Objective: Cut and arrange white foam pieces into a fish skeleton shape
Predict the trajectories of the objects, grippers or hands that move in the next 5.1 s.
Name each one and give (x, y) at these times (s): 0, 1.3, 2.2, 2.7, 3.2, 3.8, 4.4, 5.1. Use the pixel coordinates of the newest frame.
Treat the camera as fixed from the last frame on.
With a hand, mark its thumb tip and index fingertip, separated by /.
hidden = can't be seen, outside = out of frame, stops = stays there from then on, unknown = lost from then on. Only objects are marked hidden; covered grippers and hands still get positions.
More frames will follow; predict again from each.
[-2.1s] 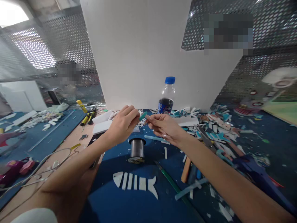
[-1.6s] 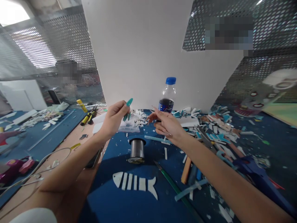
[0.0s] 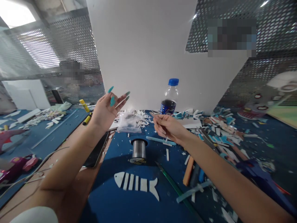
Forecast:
strand of clear fishing line: (133, 105) (145, 115) (147, 119) (146, 124) (146, 125) (148, 129) (145, 113) (146, 120)
left hand: (111, 93)/(111, 99) (132, 102)/(129, 111) (141, 117)/(137, 124) (139, 128)/(133, 134) (137, 129)/(131, 135) (140, 136)/(134, 141) (131, 116)/(125, 121) (139, 118)/(135, 125)
right hand: (152, 114)/(158, 125) (157, 119)/(161, 133) (150, 116)/(148, 123) (155, 113)/(148, 113) (151, 117)/(148, 122) (153, 114)/(147, 117) (166, 105)/(157, 107) (146, 116)/(137, 134)

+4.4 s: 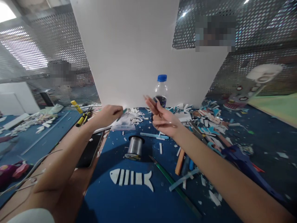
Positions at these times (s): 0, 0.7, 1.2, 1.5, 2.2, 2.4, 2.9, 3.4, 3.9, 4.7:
strand of clear fishing line: (137, 110) (137, 116) (134, 116) (137, 115) (141, 111) (141, 110) (144, 112) (139, 113) (138, 115) (132, 109)
left hand: (123, 113)/(118, 119) (131, 115)/(127, 122) (133, 109)/(136, 115) (131, 110)/(141, 115) (136, 115)/(134, 108) (133, 113)/(132, 108) (139, 117)/(137, 111) (137, 115)/(135, 109) (137, 114)/(133, 108) (130, 107)/(127, 103)
right hand: (156, 101)/(147, 103) (137, 112)/(130, 130) (134, 121)/(147, 137) (141, 114)/(151, 130) (150, 103)/(146, 110) (153, 102)/(149, 104) (147, 105)/(153, 113) (140, 113)/(142, 122) (139, 113)/(140, 124) (147, 103)/(141, 109)

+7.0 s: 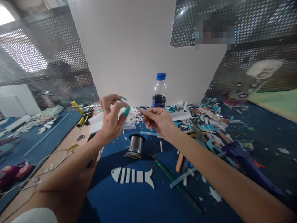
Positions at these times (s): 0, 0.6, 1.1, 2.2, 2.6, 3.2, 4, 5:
strand of clear fishing line: (134, 111) (138, 106) (132, 109) (122, 102) (122, 102) (133, 103) (139, 116) (136, 115)
left hand: (126, 111)/(130, 107) (125, 105)/(125, 118) (121, 100)/(125, 108) (99, 87)/(101, 98) (98, 85)/(97, 99) (114, 95)/(111, 106) (132, 118)/(127, 123) (134, 116)/(130, 122)
right hand: (140, 109)/(143, 116) (148, 100)/(143, 110) (141, 111)/(135, 124) (148, 108)/(148, 120) (145, 108)/(150, 118) (153, 105)/(153, 111) (143, 116)/(149, 125) (136, 108)/(146, 124)

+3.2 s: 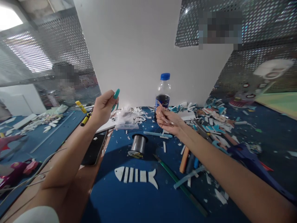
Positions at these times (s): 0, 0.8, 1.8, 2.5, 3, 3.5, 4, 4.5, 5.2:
spool of clear fishing line: (138, 146) (138, 146) (138, 146) (138, 146) (138, 146) (145, 138) (148, 138) stops
scissors with light blue handles: (212, 142) (212, 142) (212, 142) (212, 142) (212, 142) (212, 142) (208, 153) (210, 148) (192, 142)
strand of clear fishing line: (137, 103) (142, 116) (140, 115) (141, 115) (138, 115) (135, 115) (136, 116) (136, 116) (134, 113)
left hand: (119, 95)/(115, 105) (135, 118)/(131, 122) (138, 116)/(133, 122) (139, 110)/(131, 121) (134, 111)/(130, 119) (130, 109)/(129, 116) (131, 110)/(130, 117) (131, 111)/(131, 118) (126, 108)/(128, 115)
right hand: (157, 105)/(157, 111) (146, 116)/(153, 125) (140, 107)/(150, 123) (145, 118)/(156, 125) (147, 122)/(154, 111) (143, 147)/(147, 126) (204, 154)/(207, 146) (205, 149)/(209, 145) (193, 157)/(191, 149)

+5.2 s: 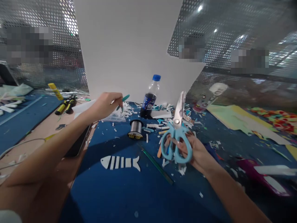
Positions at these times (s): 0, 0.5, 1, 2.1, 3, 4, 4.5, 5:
scissors with light blue handles: (177, 131) (154, 139) (151, 136) hidden (157, 133) (170, 132) stops
strand of clear fishing line: (128, 105) (127, 101) (129, 101) (130, 102) (128, 102) (134, 109) (136, 113) (138, 111)
left hand: (121, 99)/(121, 106) (125, 92)/(120, 103) (127, 96)/(121, 107) (127, 98)/(121, 108) (125, 99)/(120, 109) (135, 107)/(124, 118) stops
right hand: (172, 143)/(169, 138) (163, 144)/(153, 155) (150, 138)/(151, 151) unknown

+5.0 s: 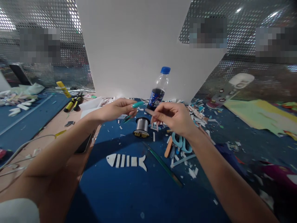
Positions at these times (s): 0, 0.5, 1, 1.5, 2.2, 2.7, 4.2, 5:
spool of clear fishing line: (142, 127) (141, 127) (144, 115) (138, 118) (135, 116) stops
strand of clear fishing line: (144, 108) (139, 108) (137, 106) (134, 105) (138, 112) (138, 112) (143, 115) (145, 110)
left hand: (141, 105)/(130, 116) (141, 105)/(129, 115) (139, 104)/(127, 115) (136, 103)/(124, 114) (137, 109)/(122, 116) (137, 109)/(123, 116) (140, 115)/(130, 123) (132, 106)/(124, 113)
right hand: (150, 112)/(154, 119) (139, 138)/(143, 113) (140, 126)/(146, 109) (136, 122)/(143, 109) (144, 118)/(136, 120) (144, 116)/(138, 119) (145, 121)/(142, 124) (159, 116)/(162, 121)

